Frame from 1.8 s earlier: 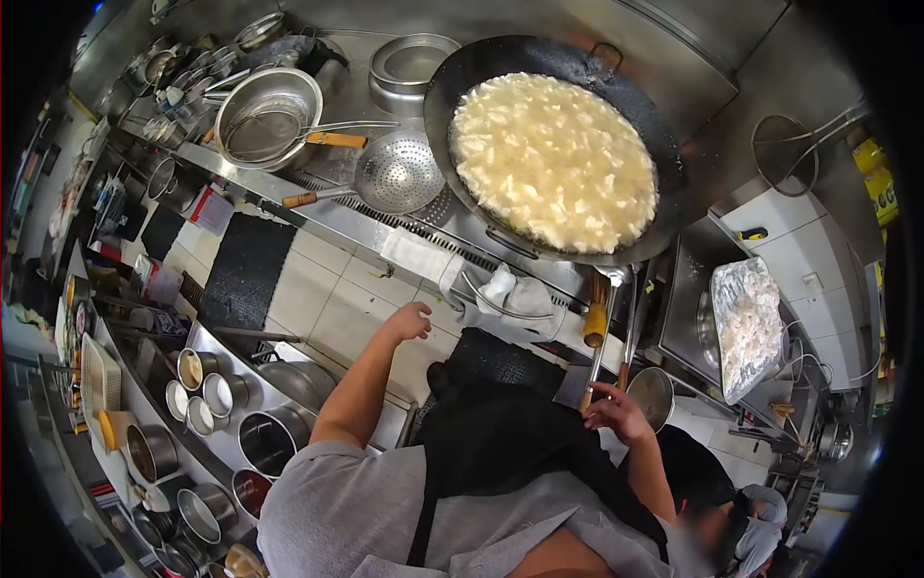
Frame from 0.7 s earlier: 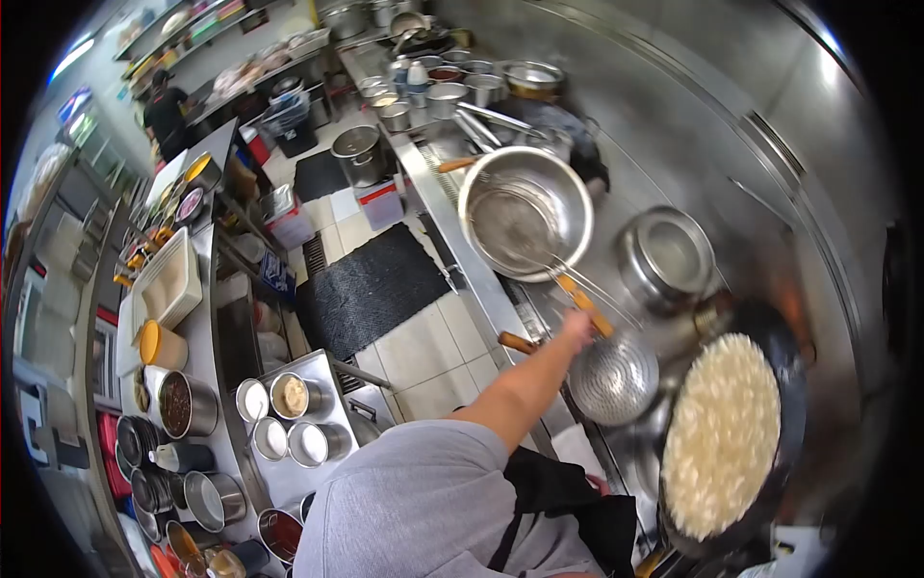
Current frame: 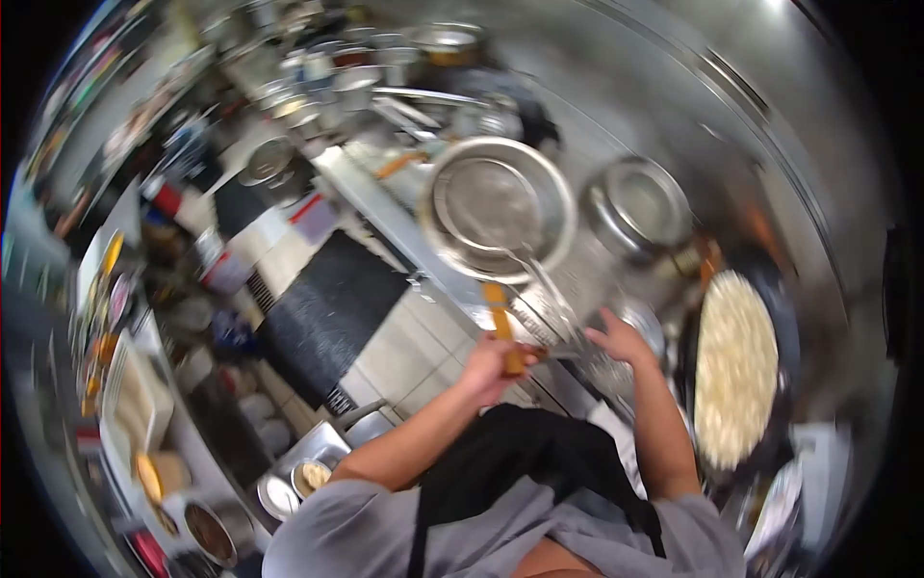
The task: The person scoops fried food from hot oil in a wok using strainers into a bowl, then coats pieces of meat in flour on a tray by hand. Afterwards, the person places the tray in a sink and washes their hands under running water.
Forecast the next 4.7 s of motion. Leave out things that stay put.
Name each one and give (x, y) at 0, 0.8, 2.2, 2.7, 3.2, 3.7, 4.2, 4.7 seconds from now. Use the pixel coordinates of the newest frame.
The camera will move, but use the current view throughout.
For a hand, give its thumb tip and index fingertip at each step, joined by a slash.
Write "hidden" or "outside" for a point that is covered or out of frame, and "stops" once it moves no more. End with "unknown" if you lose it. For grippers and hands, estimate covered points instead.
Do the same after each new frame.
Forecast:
wire spider strainer with wooden handle: (481, 211) (479, 196) (750, 266) (752, 291) (757, 333) (767, 362) (765, 303) (741, 322)
fine mesh skimmer with metal handle: (488, 205) (608, 165) (812, 400) (766, 347) (787, 356) (803, 391) (816, 412) (761, 352)
left hand: (514, 342)/(512, 334) (445, 321)/(448, 290) (736, 366)/(749, 332) (740, 374)/(742, 352) (728, 461)/(740, 432) (705, 518)/(721, 486) (730, 462)/(750, 428) (735, 433)/(739, 405)
right hand: (589, 333)/(603, 310) (634, 383)/(628, 359) (790, 477)/(807, 445) (770, 431)/(770, 411) (764, 476)/(772, 457) (762, 512)/(776, 491) (791, 482)/(806, 459) (771, 430)/(769, 413)

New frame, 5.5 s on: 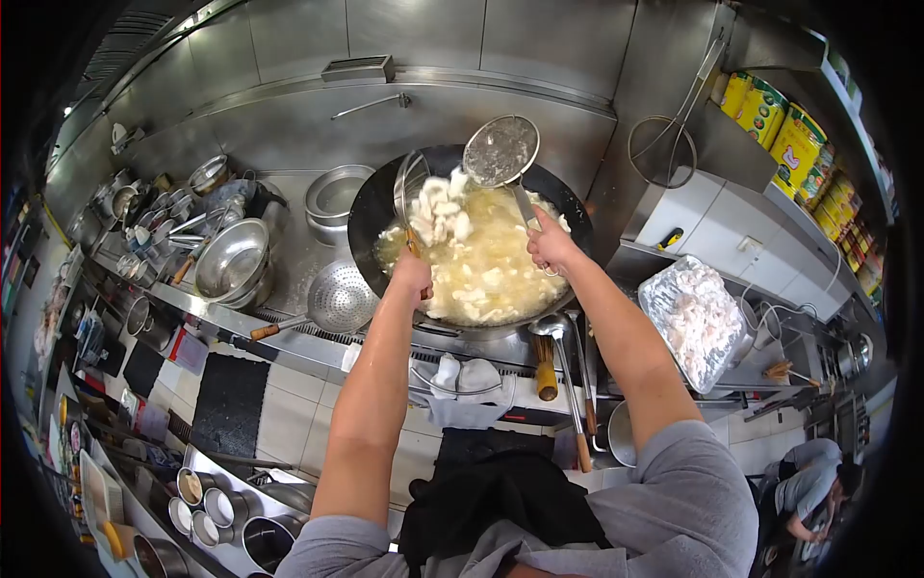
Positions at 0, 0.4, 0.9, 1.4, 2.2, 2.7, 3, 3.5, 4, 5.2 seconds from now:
wire spider strainer with wooden handle: (414, 191) (408, 149) (313, 275) (302, 265) (246, 227) (333, 175) (313, 178) hidden hidden (327, 279)
fine mesh skimmer with metal handle: (501, 150) (509, 155) (412, 160) (384, 176) (325, 178) (574, 144) (594, 196) (505, 243) (479, 253) (479, 253)
left hand: (423, 270)/(421, 252) (385, 272)/(370, 231) (329, 366)/(305, 336) (322, 361)/(296, 335) (292, 346)/(264, 324) (342, 315)/(320, 282) (347, 314)/(324, 287) (360, 338)/(355, 342) (497, 421)/(496, 415) (414, 529)/(408, 509)
right hand: (529, 233)/(533, 207) (523, 268)/(530, 232) (417, 300)/(419, 259) (384, 318)/(388, 279) (350, 316)/(341, 274) (583, 265)/(591, 229) (615, 312)/(623, 277) (562, 358)/(558, 329) (585, 507)/(600, 485) (565, 483)/(563, 472)

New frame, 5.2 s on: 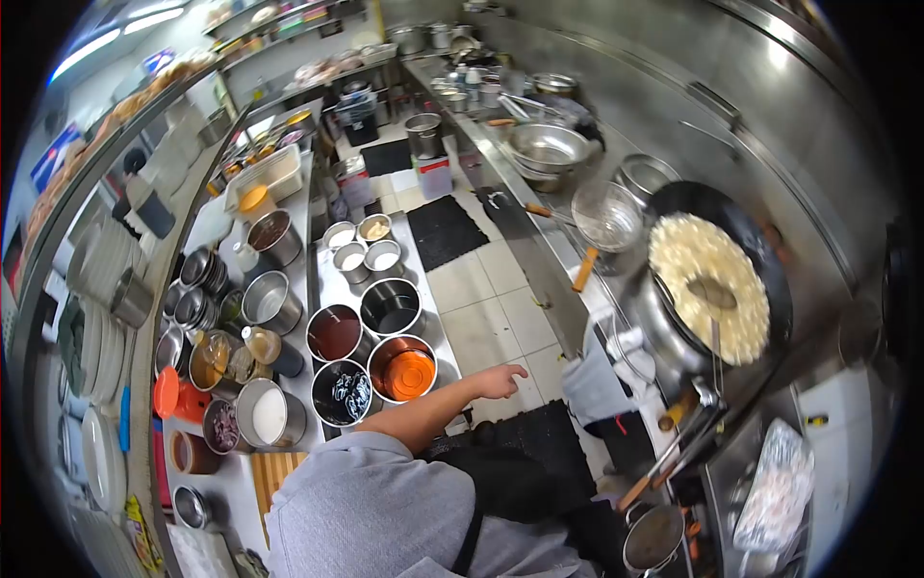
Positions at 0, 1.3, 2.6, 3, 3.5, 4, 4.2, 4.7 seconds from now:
fine mesh skimmer with metal handle: (712, 292) (712, 292) (719, 289) (778, 255) (781, 286) (721, 268) (714, 251) (728, 286)
left hand: (513, 390)/(524, 376) (600, 385)/(603, 377) (555, 346)/(560, 341) (513, 324)/(517, 318) (557, 336)/(553, 328) (543, 358)/(538, 344) (562, 334)/(556, 323) (617, 261)/(623, 253)
right hand: (597, 500)/(602, 495) (602, 381)/(609, 370) (754, 359)/(761, 327) (773, 364)/(789, 341) (800, 353)/(801, 328) (758, 319)/(755, 309) (741, 305)/(740, 298) (740, 343)/(738, 336)

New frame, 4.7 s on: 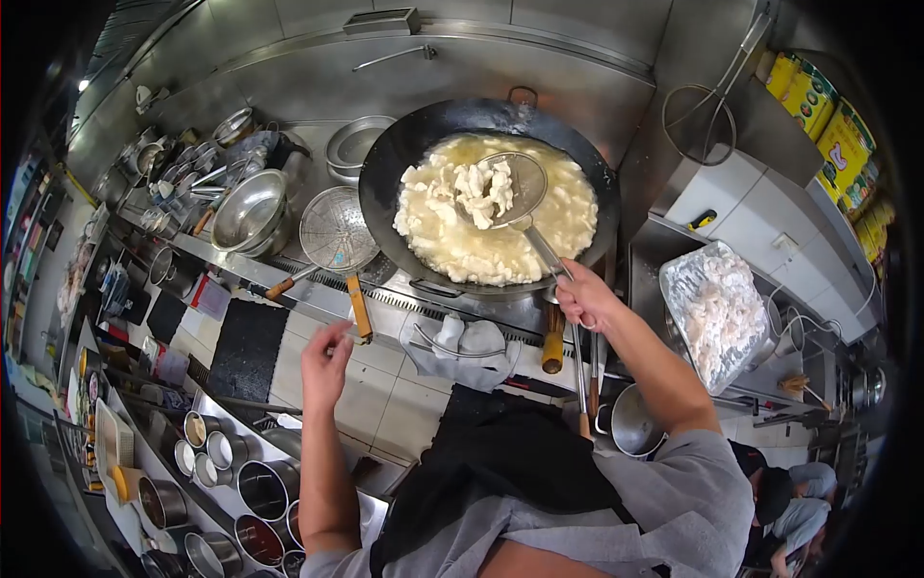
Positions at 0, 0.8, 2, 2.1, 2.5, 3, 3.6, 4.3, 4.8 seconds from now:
fine mesh skimmer with metal handle: (507, 189) (541, 215) (556, 150) (560, 155) (591, 147) (582, 165) (521, 163) (496, 138) (538, 166)
white towel: (459, 367) (459, 367) (459, 367) (464, 364) (443, 373) (450, 386) stops
left hand: (350, 343)/(349, 327) (499, 205)/(489, 199) (416, 357)/(396, 349) (440, 361)/(428, 358) (415, 415)/(406, 414) (425, 458)/(410, 457) (421, 455)/(415, 463) (409, 456)/(409, 457) (411, 452)/(417, 448)
right hand: (559, 279)/(551, 267) (582, 348)/(577, 321) (600, 291)/(604, 256) (607, 294)/(614, 263) (613, 288)/(619, 255) (630, 256)/(628, 220) (560, 224)/(553, 210) (541, 247)/(544, 221) (575, 289)/(580, 259)

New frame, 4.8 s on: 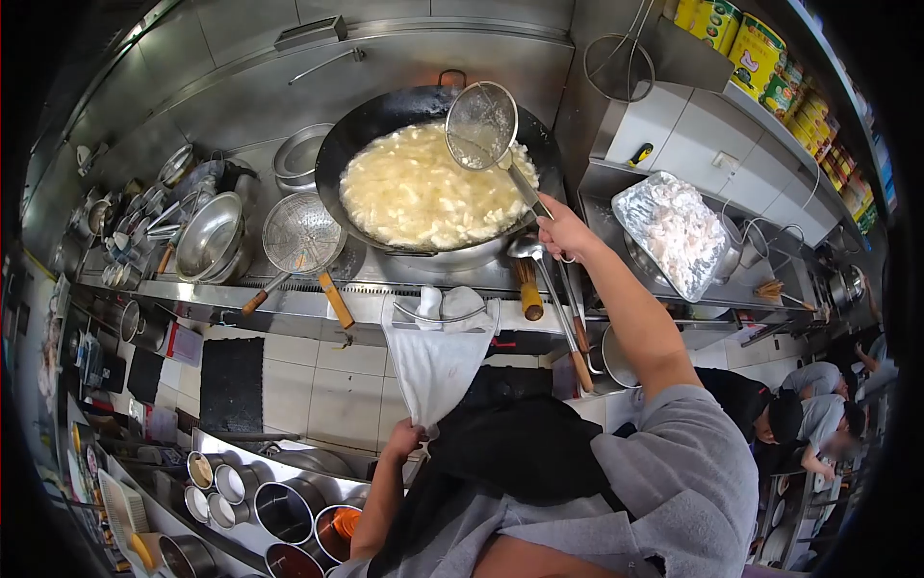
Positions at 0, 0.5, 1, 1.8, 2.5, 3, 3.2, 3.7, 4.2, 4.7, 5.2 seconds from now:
wire spider strainer with wooden handle: (303, 233) (303, 233) (303, 233) (222, 214) (277, 220) (304, 234) stops
fine mesh skimmer with metal handle: (481, 126) (519, 147) (487, 151) (266, 156) (344, 49) (496, 121) (503, 136) (534, 179) (550, 200) (571, 210) (538, 180)
white towel: (436, 363) (436, 369) (443, 342) stops
left hand: (421, 428)/(426, 424) (423, 448)/(417, 438) (354, 336)/(341, 342) (261, 300)/(248, 290) (306, 298)/(301, 292) (310, 316)/(318, 315) (315, 332)/(325, 334) (452, 372)/(446, 376) (532, 406)/(520, 406) (522, 408)/(510, 406) (476, 404)/(467, 404)
right hand: (539, 221)/(536, 196) (567, 244)/(560, 222) (549, 249)/(544, 229) (339, 261)/(327, 231) (368, 195)/(379, 158) (537, 244)/(537, 213) (514, 269)/(517, 242) (539, 286)/(534, 271) (545, 294)/(549, 284) (570, 306)/(570, 301) (528, 308)/(526, 296)

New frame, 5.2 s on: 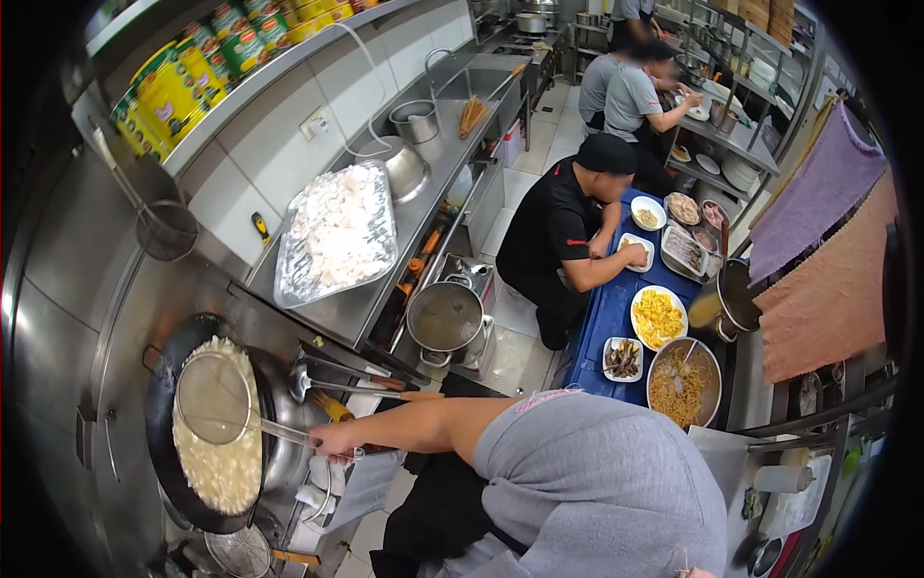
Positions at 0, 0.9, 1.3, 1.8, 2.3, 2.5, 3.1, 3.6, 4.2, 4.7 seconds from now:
wire spider strainer with wooden handle: (237, 551) (237, 551) (237, 551) (237, 551) (237, 551) (237, 551) (237, 551) (237, 551) (241, 542) outside
fine mesh skimmer with metal handle: (214, 399) (150, 363) (163, 365) (190, 406) (158, 421) (144, 421) (157, 444) (154, 471) (148, 504) (196, 564)
left hand: (410, 504)/(411, 506) (395, 573)/(400, 572) (403, 566)/(407, 565) (428, 551)/(435, 551) (427, 562)/(429, 561) (438, 562)/(438, 560) outside (328, 573)/(329, 574) (276, 571)/(280, 567) outside
right hand: (318, 455)/(311, 446) (226, 363)/(202, 348) (214, 334)/(192, 335) (213, 372)/(208, 374) (214, 412)/(211, 411) (207, 411)/(202, 408) (225, 440)/(219, 432) (217, 466)/(211, 461) (221, 511)/(213, 505) (282, 555)/(259, 550)

